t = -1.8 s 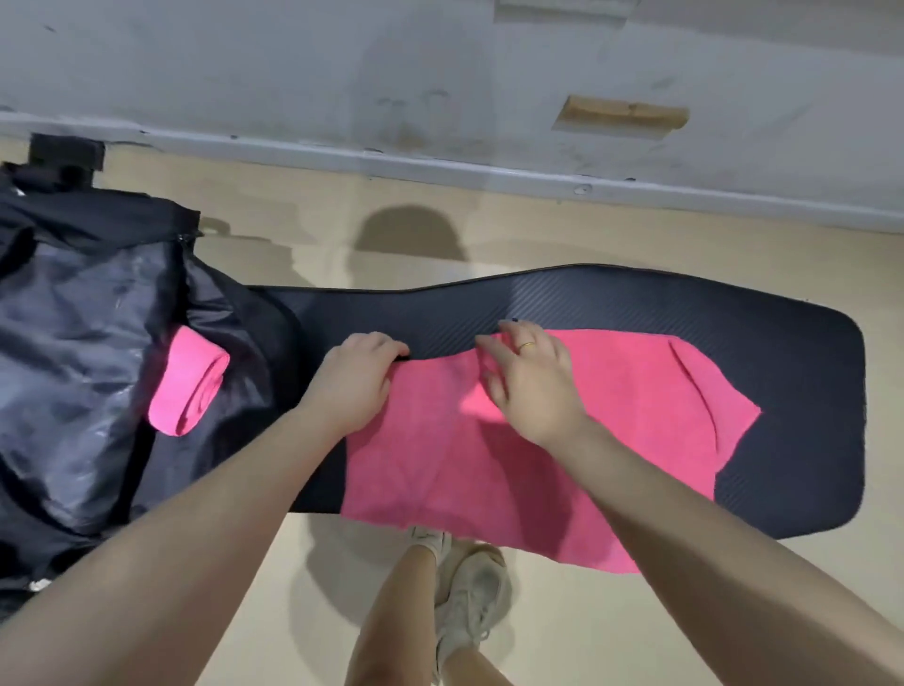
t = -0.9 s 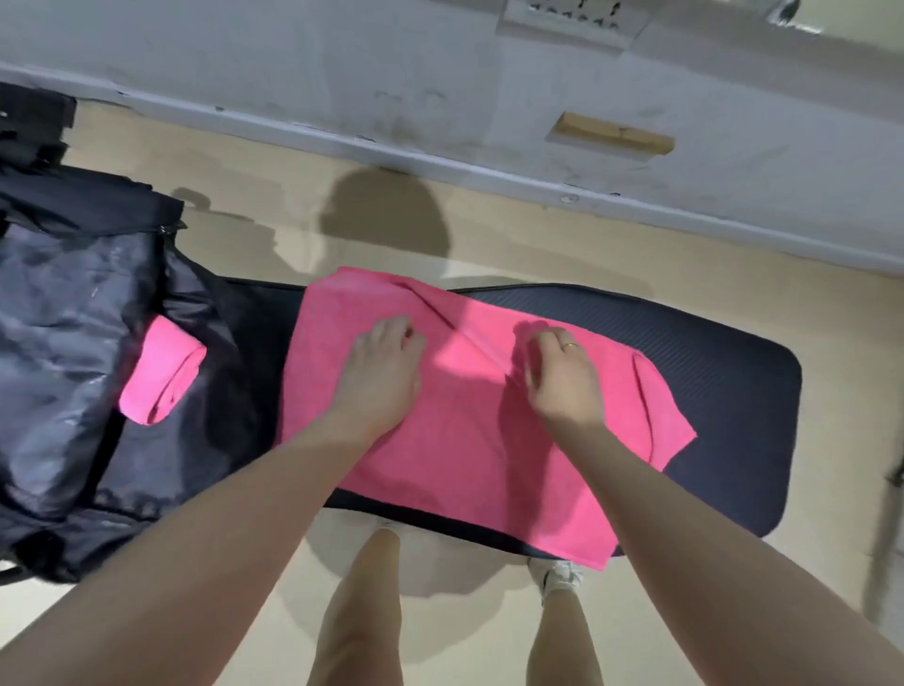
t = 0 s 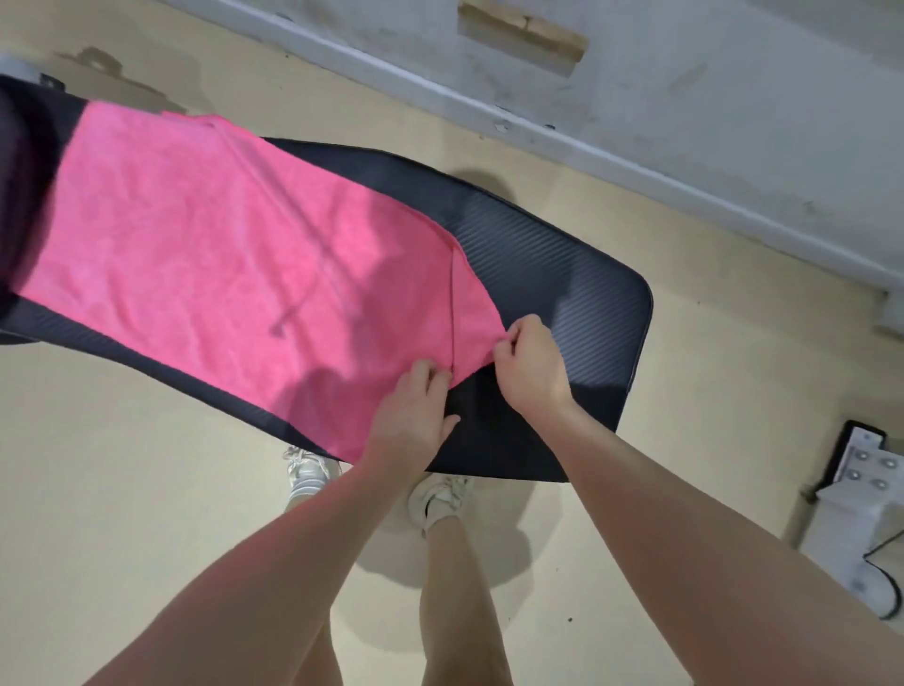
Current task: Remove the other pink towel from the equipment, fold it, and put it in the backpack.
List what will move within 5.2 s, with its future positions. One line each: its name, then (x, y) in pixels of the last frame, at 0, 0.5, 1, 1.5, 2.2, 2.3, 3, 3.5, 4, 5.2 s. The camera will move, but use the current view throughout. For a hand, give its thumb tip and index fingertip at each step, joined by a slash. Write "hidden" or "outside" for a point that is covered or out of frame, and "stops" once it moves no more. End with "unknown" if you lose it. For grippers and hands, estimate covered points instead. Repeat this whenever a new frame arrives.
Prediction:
pink towel: (266, 276) (304, 271) (346, 290) (361, 288) (390, 308) (385, 321) (385, 321) (378, 332) (207, 279) (359, 347)
left hand: (453, 410)/(443, 372) (547, 409)/(511, 422) (551, 444)/(537, 454) (557, 407)/(544, 417) (535, 455)/(524, 451) (458, 407)/(456, 407) (154, 268)/(137, 272) (86, 265)/(88, 252) outside (393, 390)/(391, 400)
right hand: (507, 335)/(503, 339) (602, 321)/(602, 314) (627, 323)/(611, 308) (597, 339)/(603, 323) (624, 326)/(617, 332) (542, 309)/(537, 316) (182, 211)/(189, 223) (175, 180)/(162, 194) outside (506, 367)/(507, 371)

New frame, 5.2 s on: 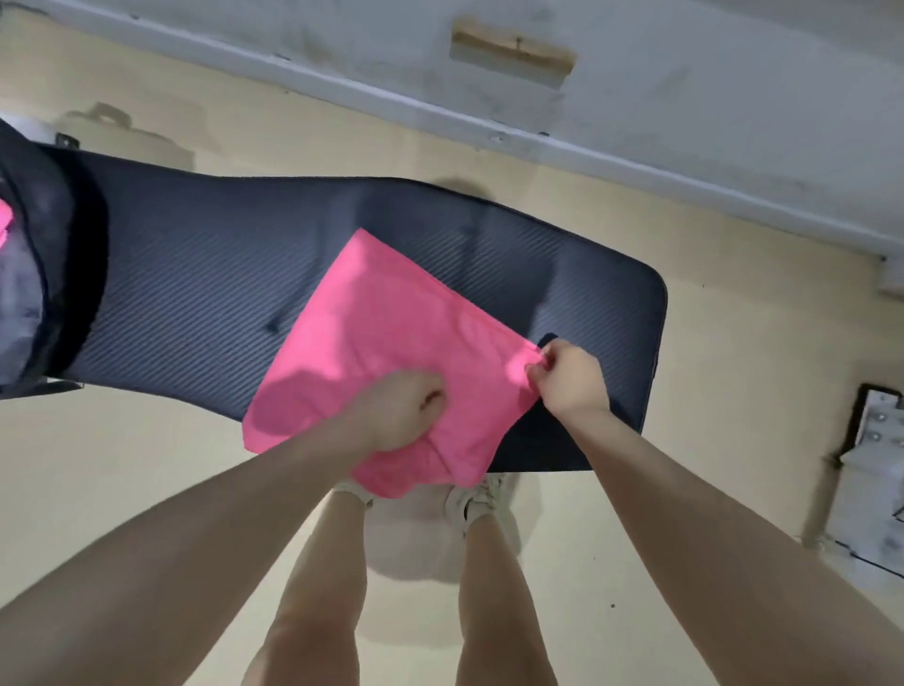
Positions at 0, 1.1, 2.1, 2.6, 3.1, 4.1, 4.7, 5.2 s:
pink towel: (388, 361) (424, 326) (426, 301) (415, 309) (415, 312) (414, 331) (412, 340) (413, 323)
left hand: (437, 398)/(435, 408) (330, 167)/(339, 135) (283, 389)/(279, 382) (257, 422)/(258, 411) (278, 391)/(268, 402) (297, 398)/(275, 345) (276, 438)/(268, 452) (257, 343)/(261, 355)
right hand: (537, 365)/(538, 369) (550, 227)/(565, 198) (511, 418)/(510, 428) (482, 437)/(486, 442) (479, 441)/(488, 457) (488, 452)/(517, 432) (481, 487)/(492, 496) (522, 398)/(507, 405)

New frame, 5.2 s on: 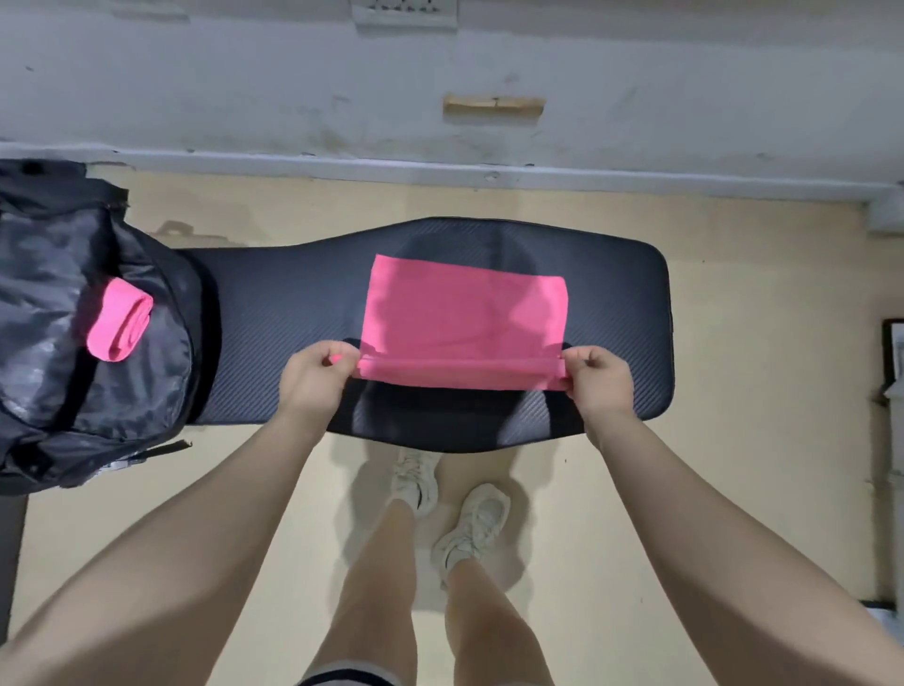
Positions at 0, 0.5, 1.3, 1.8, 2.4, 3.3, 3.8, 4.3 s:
pink towel: (463, 325) (462, 313) (462, 311) (462, 308) (446, 294) (440, 303) (464, 290) (466, 302)
left hand: (358, 350)/(363, 358) (382, 257)/(381, 271) (446, 328)/(438, 280) (497, 347)/(507, 292) (504, 264)/(512, 273) (395, 301)/(387, 308) (480, 306)/(477, 288) (486, 379)/(452, 324)
right hand: (567, 358)/(556, 362) (547, 286)/(548, 296) (477, 327)/(491, 290) (542, 330)/(579, 315) (493, 313)/(495, 292) (465, 375)/(471, 307) (519, 295)/(497, 262) (511, 334)/(469, 284)

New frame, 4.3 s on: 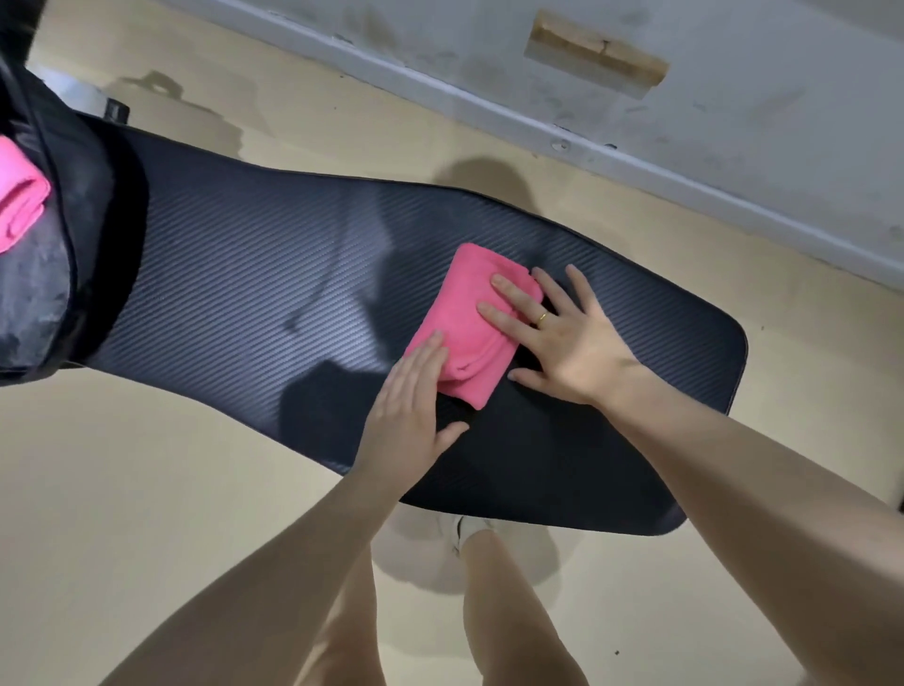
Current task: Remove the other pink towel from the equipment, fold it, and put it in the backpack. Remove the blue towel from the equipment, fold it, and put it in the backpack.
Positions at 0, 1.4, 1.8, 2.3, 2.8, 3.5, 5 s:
pink towel: (473, 322) outside outside outside outside outside hidden
black backpack: (40, 233) outside outside outside outside outside outside
left hand: (466, 430)/(444, 349) outside outside outside outside outside unknown
right hand: (516, 380)/(485, 301) outside outside outside outside outside unknown

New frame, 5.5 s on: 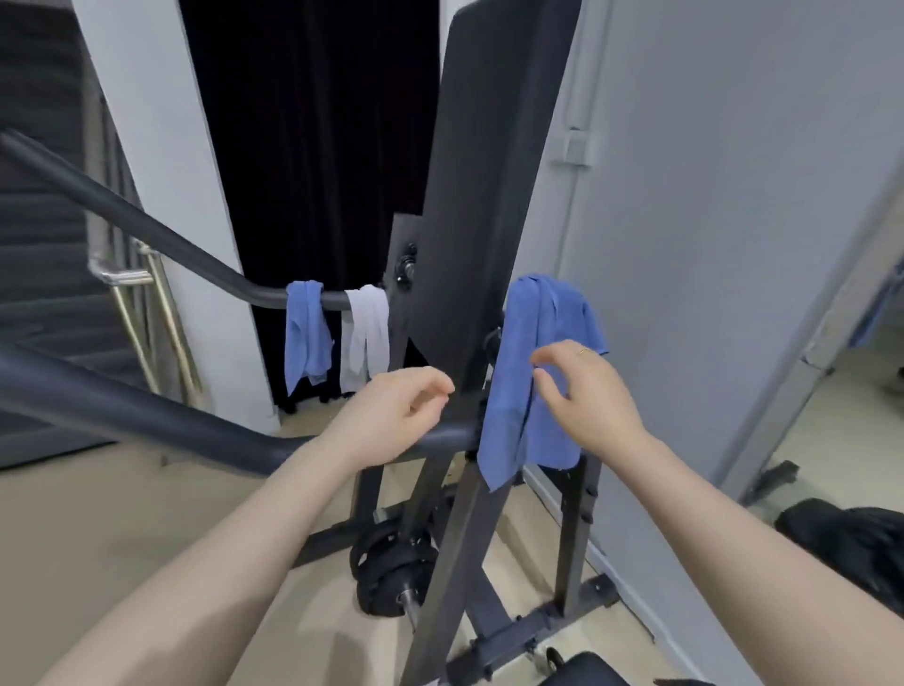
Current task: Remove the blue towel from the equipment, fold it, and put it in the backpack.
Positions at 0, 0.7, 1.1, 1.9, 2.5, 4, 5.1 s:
blue towel: (534, 375) (534, 382) (572, 490) outside hidden outside outside
left hand: (443, 395)/(455, 390) (478, 315)/(499, 302) (572, 420)/(599, 418) outside outside outside unknown
right hand: (540, 368)/(530, 356) (551, 322)/(549, 325) (593, 561)/(599, 563) outside unknown

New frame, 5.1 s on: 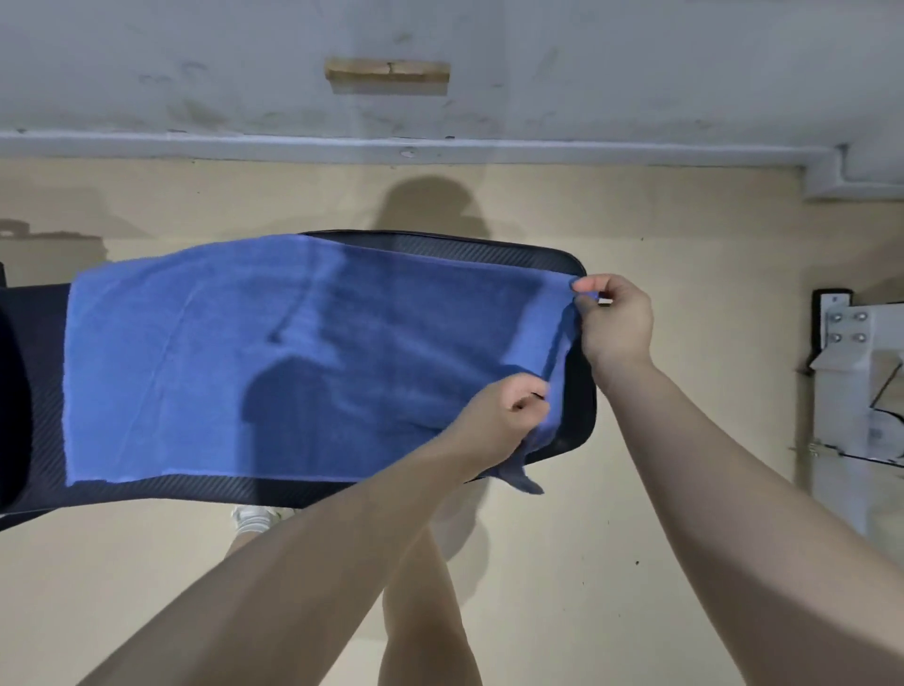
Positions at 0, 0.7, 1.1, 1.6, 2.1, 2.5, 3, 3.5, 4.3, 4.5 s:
blue towel: (318, 361) (288, 352) (248, 373) (176, 404) (71, 416) (242, 393) (337, 389) (363, 384) (357, 368) (353, 356)
left hand: (546, 406)/(545, 413) (73, 378)/(82, 367) (94, 392)/(86, 403) outside outside (97, 462)/(87, 479) (395, 482)/(381, 495) (424, 434)/(423, 445) (233, 225)/(235, 228) (239, 255)/(220, 224)
right hand: (586, 300)/(570, 284) (173, 313)/(178, 308) (74, 328)/(66, 334) (97, 267)/(76, 263) outside (245, 285)/(257, 256) (467, 322)/(463, 328) (496, 311)/(496, 312) (484, 255)/(484, 255) (460, 266)/(474, 243)

